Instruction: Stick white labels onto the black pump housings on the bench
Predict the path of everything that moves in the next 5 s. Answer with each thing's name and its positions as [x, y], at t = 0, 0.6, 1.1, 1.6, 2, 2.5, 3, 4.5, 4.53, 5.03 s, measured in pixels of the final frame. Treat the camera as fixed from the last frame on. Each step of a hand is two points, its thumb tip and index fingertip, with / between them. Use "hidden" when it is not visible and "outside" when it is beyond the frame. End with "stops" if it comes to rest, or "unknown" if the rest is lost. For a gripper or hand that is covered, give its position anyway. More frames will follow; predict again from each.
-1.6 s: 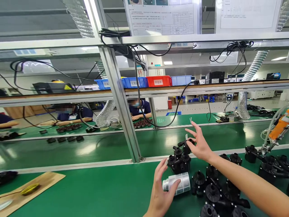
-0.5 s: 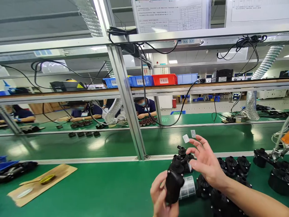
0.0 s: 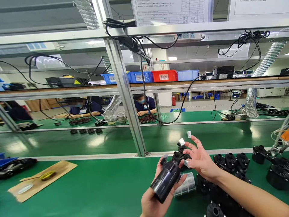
black pump housing: [166, 180] [168, 178] [169, 183] [169, 183] [169, 184] [175, 175] [176, 176] [176, 177] stops
small white label: [186, 163] [186, 164] [186, 165] [184, 162] [184, 165] [179, 177] [178, 180] [177, 181] [177, 181] [176, 183]
small white label: [182, 142] [186, 137] [184, 140] [189, 136] [188, 139] [181, 144] [180, 144] [181, 143] stops
small white label: [189, 134] [191, 132] [189, 135] [195, 130] [193, 132] [187, 138] [183, 140] stops
left hand: [158, 180]/[164, 157] [162, 180]/[160, 156] [160, 183]/[166, 158] [161, 185]/[161, 159] [160, 188]/[161, 160] [183, 181]/[162, 169] [184, 180]/[163, 170] [183, 179]/[165, 169] [183, 179]/[165, 169] [183, 181]/[163, 172]
right hand: [188, 165]/[191, 137] [189, 161]/[192, 138] [188, 164]/[189, 140] [189, 156]/[196, 135] [187, 161]/[194, 137] [183, 171]/[189, 142] [181, 175]/[185, 146] [182, 175]/[185, 147] [182, 175]/[185, 147] [182, 178]/[183, 152]

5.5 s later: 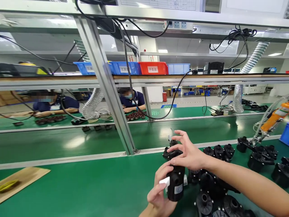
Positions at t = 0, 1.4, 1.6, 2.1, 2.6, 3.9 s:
black pump housing: hidden [178, 175] [171, 172] [168, 173] [168, 172] [168, 157]
small white label: [165, 182] [164, 169] hidden hidden hidden hidden
left hand: [178, 181]/[164, 187] [178, 182]/[166, 172] [174, 177]/[157, 169] [173, 175]/[154, 169] [172, 176]/[154, 169] [171, 168]/[161, 156]
right hand: [171, 164]/[174, 134] [175, 157]/[179, 130] [176, 152]/[180, 135] [170, 172]/[172, 149] [172, 173]/[170, 152] [189, 148]/[177, 132]

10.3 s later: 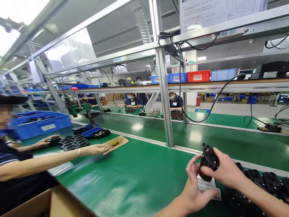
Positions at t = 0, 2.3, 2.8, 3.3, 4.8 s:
black pump housing: hidden hidden hidden [193, 169] [197, 163]

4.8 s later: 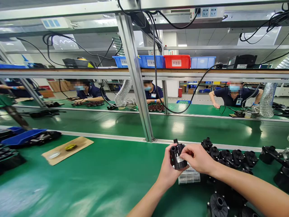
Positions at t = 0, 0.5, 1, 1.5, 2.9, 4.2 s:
black pump housing: [178, 156] [180, 157] [185, 156] [184, 160] [193, 146] hidden
roll of white labels: [189, 176] [189, 176] [189, 176] [189, 176] [189, 160] [188, 165]
left hand: [189, 166]/[176, 146] [183, 164]/[179, 150] [191, 166]/[179, 147] [187, 165]/[184, 150] [183, 161]/[184, 158] [186, 158]/[184, 164]
right hand: [181, 156]/[183, 160] [175, 168]/[178, 145] [188, 169]/[180, 143] [179, 167]/[181, 148] [193, 163]/[191, 150] [192, 158]/[186, 157]

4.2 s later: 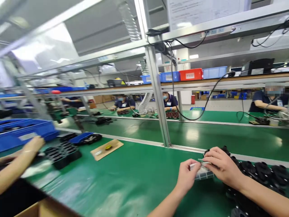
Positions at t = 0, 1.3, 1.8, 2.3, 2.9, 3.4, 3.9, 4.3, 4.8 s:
black pump housing: hidden outside [210, 181] [203, 172] [203, 171] [203, 173] [192, 151] [196, 153] hidden
black pump housing: hidden hidden outside outside outside outside outside outside [200, 166]
roll of white labels: [203, 171] hidden hidden hidden hidden hidden [207, 178] stops
small white label: hidden hidden [210, 133] [208, 150] [209, 149] [242, 150] [278, 151] outside [202, 134]
right hand: [206, 163]/[201, 162] outside [206, 159]/[210, 137] [208, 171]/[208, 154] [208, 172]/[206, 154] [201, 183]/[208, 145] outside outside [199, 151]/[202, 139]

